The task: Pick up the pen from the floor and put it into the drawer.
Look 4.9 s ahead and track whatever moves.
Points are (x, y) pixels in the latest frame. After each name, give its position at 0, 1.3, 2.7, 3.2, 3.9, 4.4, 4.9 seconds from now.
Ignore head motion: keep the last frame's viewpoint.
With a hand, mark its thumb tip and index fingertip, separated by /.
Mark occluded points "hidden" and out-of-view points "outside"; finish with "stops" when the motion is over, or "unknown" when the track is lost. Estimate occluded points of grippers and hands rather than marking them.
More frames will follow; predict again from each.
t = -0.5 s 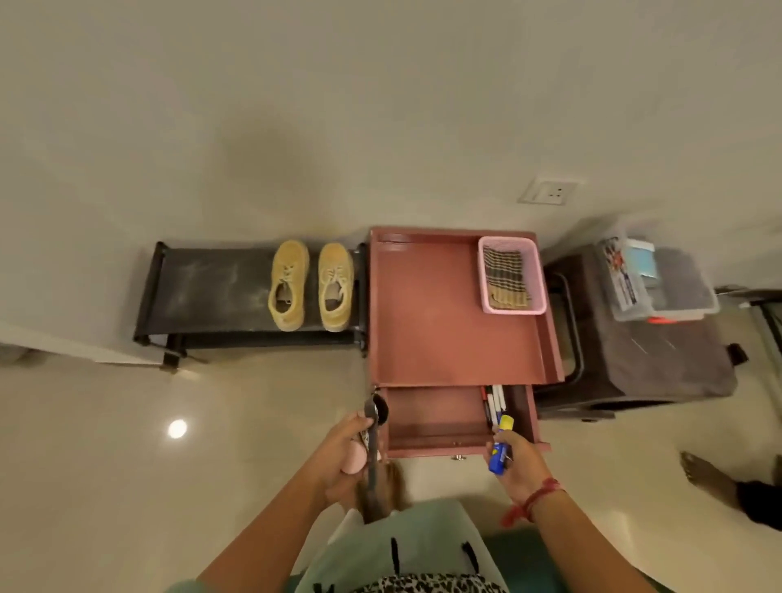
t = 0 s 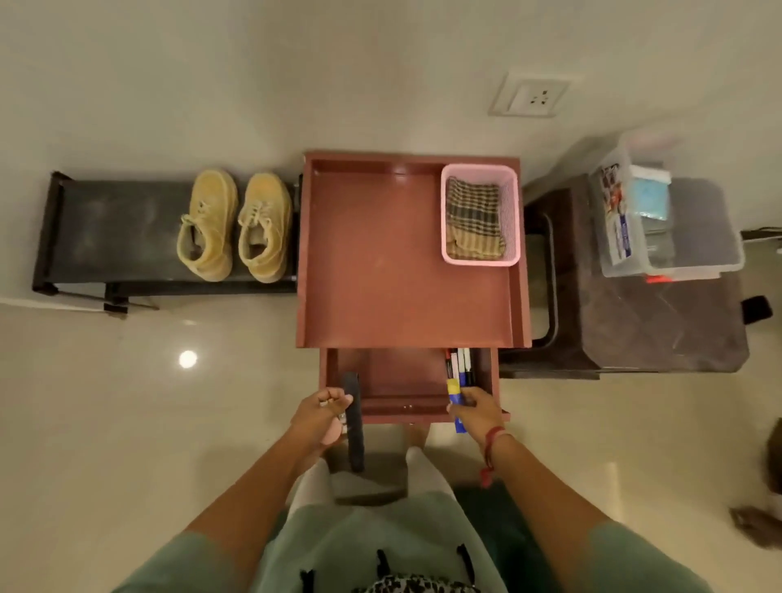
blue glue stick with yellow cap: (456, 405) (443, 370) stops
black wristwatch: (353, 419) (402, 375) (412, 357) stops
small round pink container: (331, 432) (384, 384) (377, 386) (404, 373) (418, 353) stops
small white battery: hidden hidden (377, 371) (372, 371) (372, 374) (390, 356) (410, 354)
left hand: (350, 400)/(349, 401) (401, 365)/(398, 363) (374, 368)/(379, 359) (370, 367)/(371, 360) (370, 373)/(371, 365) (384, 368)/(382, 363) (370, 377)/(372, 371)
right hand: (447, 409)/(449, 399) (392, 395)/(395, 391) (371, 393)/(375, 382) (399, 381)/(407, 368) (411, 362)/(419, 355) (392, 369)/(388, 365) (407, 358)/(415, 362)

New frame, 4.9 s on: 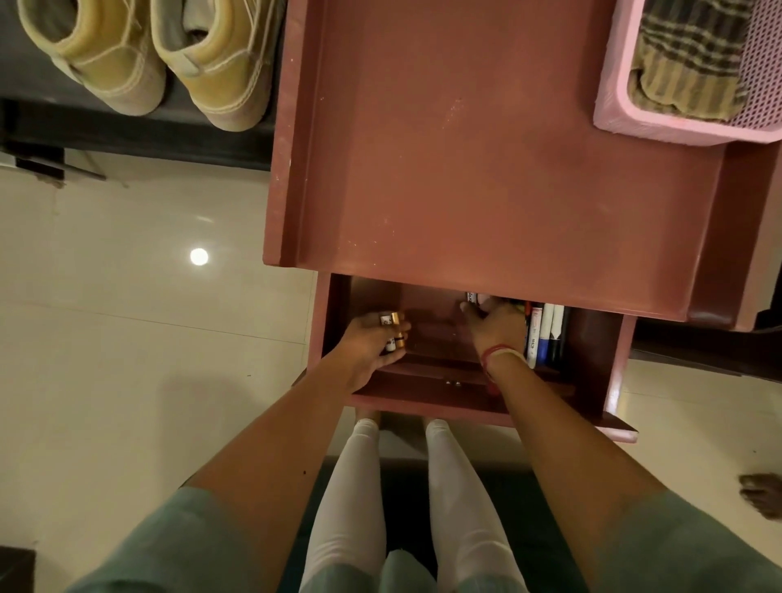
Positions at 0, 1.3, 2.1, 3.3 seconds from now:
gold and white battery: (395, 345) (463, 300) hidden hidden
gold and white battery: (390, 319) (406, 321) (449, 296) hidden
reddish-brown wooden drawer: (470, 358) (470, 358) (470, 358) (472, 317)
left hand: (401, 328)/(404, 316) (409, 314)/(408, 310) (400, 316)/(401, 310) (269, 304)/(342, 309)
right hand: (463, 303)/(473, 311) (423, 326)/(427, 324) (448, 292)/(453, 300) (660, 345)/(566, 331)

